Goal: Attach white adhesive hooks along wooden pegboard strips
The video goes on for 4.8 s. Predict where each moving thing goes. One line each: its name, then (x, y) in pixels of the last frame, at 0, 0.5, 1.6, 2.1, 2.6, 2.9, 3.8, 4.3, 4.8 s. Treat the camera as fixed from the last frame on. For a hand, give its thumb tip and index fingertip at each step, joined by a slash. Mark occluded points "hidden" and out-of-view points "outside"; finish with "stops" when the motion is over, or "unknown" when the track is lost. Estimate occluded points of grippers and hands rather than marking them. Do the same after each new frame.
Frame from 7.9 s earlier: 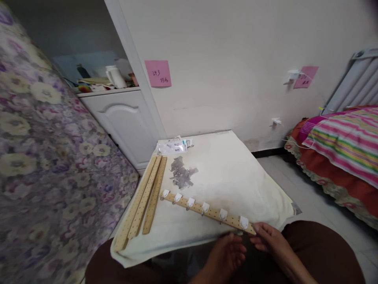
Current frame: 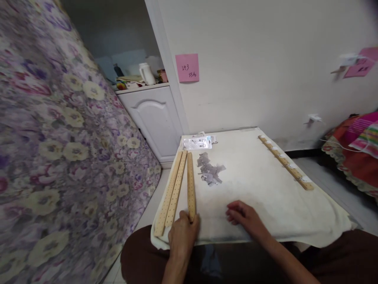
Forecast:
wooden pegboard strip: (191, 186) (193, 183) (235, 204) (232, 198) (232, 199) (235, 200) (236, 200) (236, 199) (239, 201)
translucent adhesive hook: hidden hidden hidden hidden hidden hidden (218, 178) (208, 192) (199, 210)
left hand: (195, 215)/(190, 220) (199, 220)/(197, 226) (190, 214)/(186, 204) (192, 204)/(187, 193) (193, 205)/(190, 197) (193, 207)/(192, 199) (191, 211)/(191, 200) (189, 208)/(190, 202) (198, 210)/(201, 217)
right hand: (230, 211)/(229, 209) (196, 213)/(198, 212) (280, 213)/(273, 208) (278, 204)/(273, 195) (281, 199)/(277, 188) (283, 200)/(280, 190) (224, 181)/(221, 181) (209, 195)/(213, 194) (202, 215)/(203, 210)

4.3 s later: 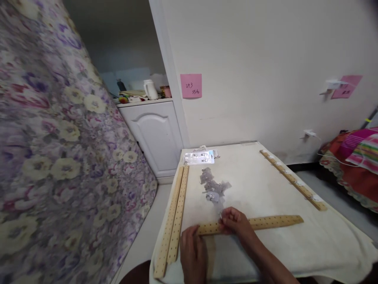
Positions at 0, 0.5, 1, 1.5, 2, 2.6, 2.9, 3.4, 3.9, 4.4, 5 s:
translucent adhesive hook: (219, 215) (209, 243) (208, 234) (201, 226) (202, 225) (203, 226) (204, 225) (203, 224) (205, 225) (202, 214) (202, 214)
left hand: (198, 237)/(199, 228) (209, 239)/(212, 248) (204, 241)/(208, 245) (199, 244)/(200, 237) (201, 247)/(205, 234) (203, 240)/(206, 237) (202, 237)/(205, 238) (203, 238)/(206, 239) (203, 238)/(205, 238) (199, 238)/(200, 234) (196, 240)/(195, 233)
right hand: (221, 219)/(223, 218) (214, 245)/(214, 238) (213, 227)/(211, 226) (207, 220)/(205, 220) (207, 220)/(205, 220) (207, 220)/(205, 220) (207, 220)/(205, 220) (205, 226)/(205, 220) (205, 229)/(204, 218) (221, 218)/(220, 213) (251, 230)/(247, 225)

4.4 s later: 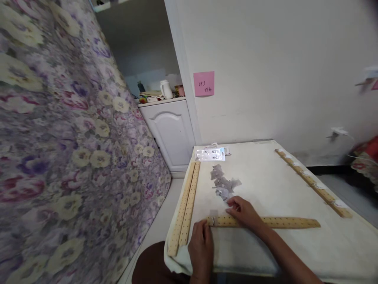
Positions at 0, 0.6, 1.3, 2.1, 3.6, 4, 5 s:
translucent adhesive hook: hidden hidden (221, 191) (229, 196) (224, 210) (224, 210) (221, 208)
left hand: (207, 227)/(208, 223) (204, 227)/(204, 222) (206, 228)/(206, 223) (208, 228)/(209, 223) (216, 234)/(221, 216) stops
right hand: (229, 211)/(229, 206) (259, 226)/(255, 221) (227, 195)/(224, 188) (232, 196)/(228, 196) (226, 203)/(222, 205) (228, 205)/(223, 203) (225, 203)/(222, 203)

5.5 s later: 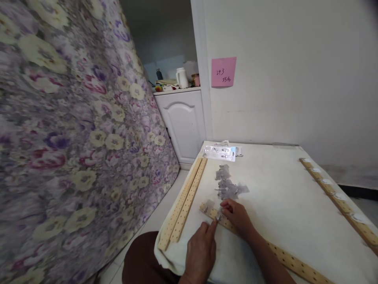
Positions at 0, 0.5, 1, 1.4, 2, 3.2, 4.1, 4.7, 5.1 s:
wooden pegboard strip: (261, 242) (261, 242) (261, 242) (261, 242) (261, 242) (261, 242) (263, 246) (253, 246) (251, 246)
left hand: (210, 240)/(217, 221) (209, 240)/(217, 221) (209, 239)/(216, 221) (209, 241)/(217, 222) (209, 241)/(218, 222) (210, 240)/(218, 222) (209, 237)/(214, 222) (209, 236)/(215, 229) (208, 236)/(215, 233)
right hand: (224, 210)/(221, 207) (225, 210)/(222, 207) (225, 210)/(222, 207) (225, 210)/(222, 207) (225, 209)/(222, 207) (222, 214)/(222, 206) (248, 240)/(246, 227) (240, 237)/(240, 231) (238, 204)/(239, 206)

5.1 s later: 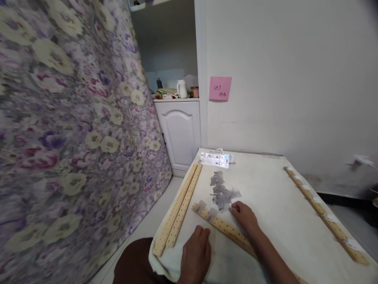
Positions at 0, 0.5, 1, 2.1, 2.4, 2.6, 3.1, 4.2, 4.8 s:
translucent adhesive hook: (227, 207) (233, 206) (228, 216) (225, 223) stops
left hand: (204, 239)/(211, 236) (205, 239)/(211, 236) (205, 240)/(211, 237) (214, 254)/(221, 232) stops
right hand: (232, 208)/(233, 210) (239, 206)/(239, 209) (232, 213)/(232, 213) (229, 220)/(229, 220) (229, 220)/(229, 220) (230, 220)/(229, 220) (229, 220)/(229, 221) (228, 220)/(228, 220) (226, 223)/(229, 218)

